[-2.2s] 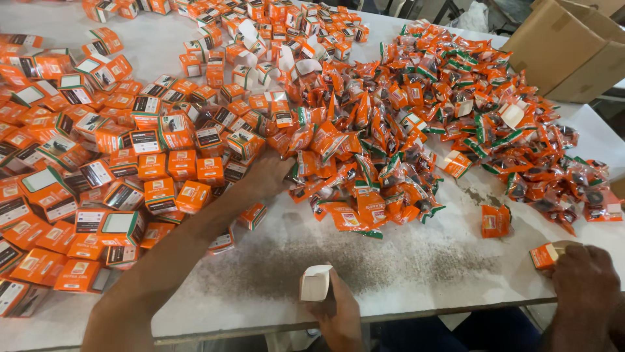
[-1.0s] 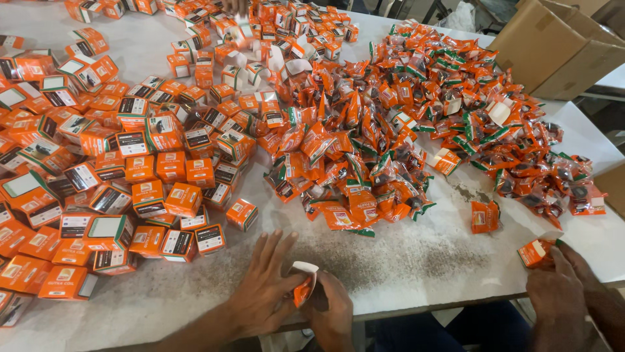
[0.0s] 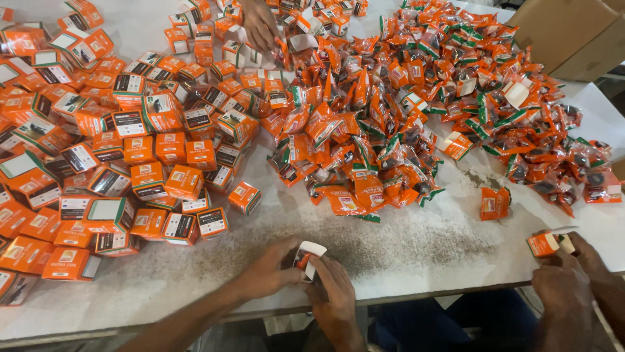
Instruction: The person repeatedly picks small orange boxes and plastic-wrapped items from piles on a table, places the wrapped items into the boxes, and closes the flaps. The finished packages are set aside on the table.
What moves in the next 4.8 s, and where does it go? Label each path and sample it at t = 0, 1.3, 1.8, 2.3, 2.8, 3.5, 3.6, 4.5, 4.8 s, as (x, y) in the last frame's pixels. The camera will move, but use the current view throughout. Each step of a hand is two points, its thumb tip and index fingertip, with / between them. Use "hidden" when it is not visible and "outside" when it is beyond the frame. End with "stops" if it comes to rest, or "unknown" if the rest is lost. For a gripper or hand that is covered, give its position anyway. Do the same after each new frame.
small orange box: (309, 262) (308, 269) (306, 268) (227, 185) hidden hidden hidden hidden hidden
small orange box: (275, 91) (275, 91) (275, 91) (275, 91) (273, 77) (319, 272) (318, 269) (317, 272) (314, 264)
orange plastic-wrapped item: hidden hidden hidden hidden hidden (289, 167) (289, 167) (312, 282) (309, 272)
left hand: (301, 275)/(308, 258) (300, 282)/(303, 275) (285, 286)/(293, 280) (217, 193)/(204, 162) (275, 103)/(280, 81) (317, 266)/(318, 246) (309, 208)/(300, 187) (298, 290)/(302, 281) (298, 284)/(306, 265)
right hand: (307, 287)/(313, 258) (300, 281)/(321, 270) (302, 281)/(322, 265) (342, 300)/(377, 250) (314, 284)/(356, 240) (308, 279)/(323, 253) (305, 283)/(333, 249) (303, 290)/(319, 257) (309, 283)/(318, 257)

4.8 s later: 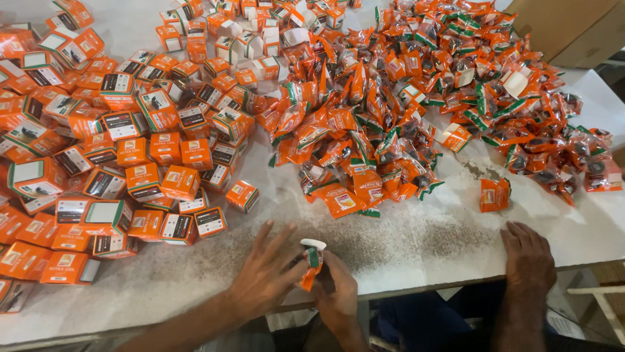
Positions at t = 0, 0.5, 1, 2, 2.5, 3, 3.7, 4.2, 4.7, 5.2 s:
small orange box: (266, 68) (266, 68) (266, 68) (266, 68) (266, 68) (266, 68) (299, 66) (311, 264) (310, 263) (313, 259)
orange plastic-wrapped item: (341, 201) (341, 201) (341, 201) (341, 201) (341, 201) (341, 201) (341, 201) (340, 202) (291, 244) (305, 272)
left hand: (299, 281)/(307, 261) (306, 255)/(297, 233) (293, 261)/(305, 255) (304, 280)/(307, 270) (285, 277)/(298, 264) (227, 86)/(229, 77) (278, 60)/(287, 46) (324, 207)/(348, 186) (302, 254)/(296, 231) (293, 278)/(309, 263)
right hand: (311, 279)/(320, 252) (304, 280)/(324, 252) (309, 279)/(315, 257) (304, 276)/(328, 259) (303, 277)/(319, 257) (300, 270)/(318, 246) (300, 267)/(326, 238) (307, 283)/(326, 252) (305, 281)/(323, 254) (311, 283)/(321, 255)

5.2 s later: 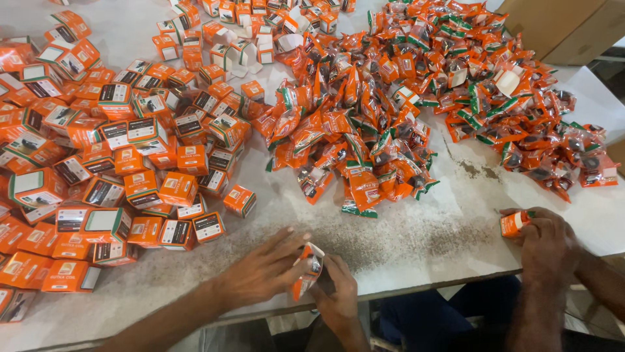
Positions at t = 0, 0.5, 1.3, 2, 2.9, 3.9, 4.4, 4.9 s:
small orange box: (313, 260) (314, 257) (306, 262) (306, 268) (238, 208) (247, 173) stops
orange plastic-wrapped item: (306, 274) (311, 257) (301, 266) hidden hidden hidden hidden hidden
left hand: (293, 279)/(309, 264) (307, 260)/(304, 245) (296, 254)/(300, 257) (296, 290)/(305, 273) (234, 234)/(241, 209) outside outside (252, 27)/(252, 19)
right hand: (311, 284)/(321, 256) (305, 285)/(318, 255) (301, 283)/(309, 258) (307, 282)/(323, 262) (295, 280)/(323, 251) (290, 272)/(308, 247) (292, 270)/(311, 245) (456, 217)/(461, 201)

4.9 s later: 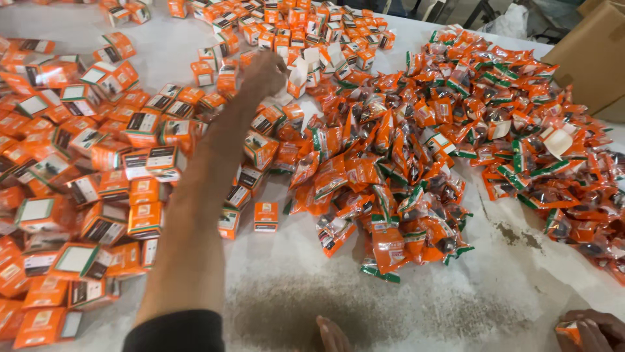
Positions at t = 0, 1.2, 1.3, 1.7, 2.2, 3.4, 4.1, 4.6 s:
small orange box: (277, 76) (325, 334) (321, 334) (315, 332) (324, 339) (309, 350) outside (314, 350)
orange plastic-wrapped item: (334, 235) (334, 241) (335, 243) (288, 288) outside (303, 344) hidden hidden
left hand: (286, 71)/(287, 62) (316, 258)/(343, 237) (319, 257)/(341, 241) (276, 315)/(291, 299) outside (308, 343)/(312, 336) outside outside/(300, 350)
right hand: (501, 309)/(508, 289) (521, 351)/(512, 330) outside/(510, 331) (526, 348)/(527, 326) (523, 351)/(522, 329) outside/(314, 351) outside/(336, 351) outside/(339, 337)

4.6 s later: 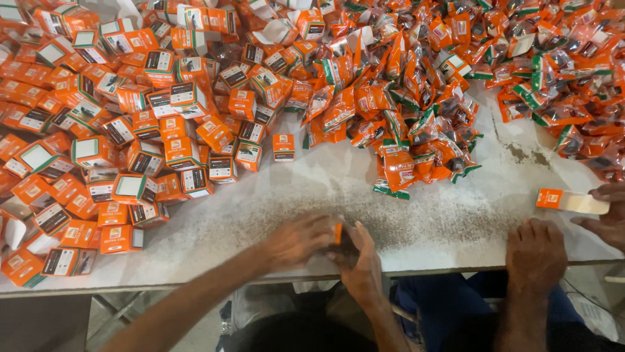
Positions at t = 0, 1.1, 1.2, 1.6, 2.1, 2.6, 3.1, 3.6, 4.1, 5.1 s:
small orange box: hidden (321, 12) (350, 110) (351, 228) (347, 232) (352, 241) (345, 225) (339, 234) (339, 233) (341, 238)
orange plastic-wrapped item: hidden hidden hidden (327, 131) (322, 144) (344, 249) (345, 239) (337, 236) (333, 233) hidden
left hand: (311, 244)/(329, 234) (325, 39)/(315, 13) (342, 119)/(335, 94) (331, 163)/(330, 142) (323, 156)/(320, 139) (336, 253)/(340, 245) (346, 253)/(349, 233) (337, 236)/(328, 210) (332, 230)/(328, 226) (332, 250)/(339, 241)
right hand: (332, 253)/(359, 226) (333, 241)/(356, 215) (337, 240)/(376, 213) (347, 241)/(371, 217) (344, 245)/(365, 217) (348, 248)/(355, 224) (349, 251)/(356, 226) (344, 251)/(355, 227) (342, 253)/(343, 229) (343, 251)/(355, 241)

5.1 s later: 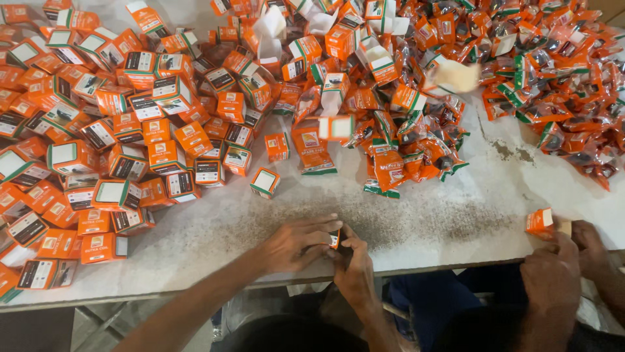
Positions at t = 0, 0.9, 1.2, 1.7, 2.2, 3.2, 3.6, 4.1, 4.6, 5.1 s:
small orange box: (333, 239) (280, 192) hidden hidden hidden hidden hidden hidden hidden hidden
small orange box: (336, 128) (336, 128) (331, 192) (349, 231) (338, 234) (337, 234) (334, 233) (332, 236) (338, 243) (335, 240)
orange plastic-wrapped item: (313, 150) (313, 150) (313, 150) (312, 145) (317, 195) (331, 238) (328, 236) hidden hidden hidden
left hand: (325, 251)/(331, 242) (285, 220)/(292, 208) (333, 214)/(317, 182) (311, 190)/(336, 174) (314, 207)/(322, 193) (332, 238)/(334, 227) (333, 232)/(333, 221) (330, 229)/(333, 230) (327, 259)/(337, 240) (312, 257)/(326, 249)
right hand: (336, 251)/(347, 242) (324, 258)/(354, 232) (341, 250)/(355, 226) (342, 249)/(360, 221) (334, 251)/(351, 227) (327, 255)/(347, 231) (331, 253)/(341, 233) (331, 253)/(337, 234) (330, 254)/(352, 241) (330, 253)/(353, 233)

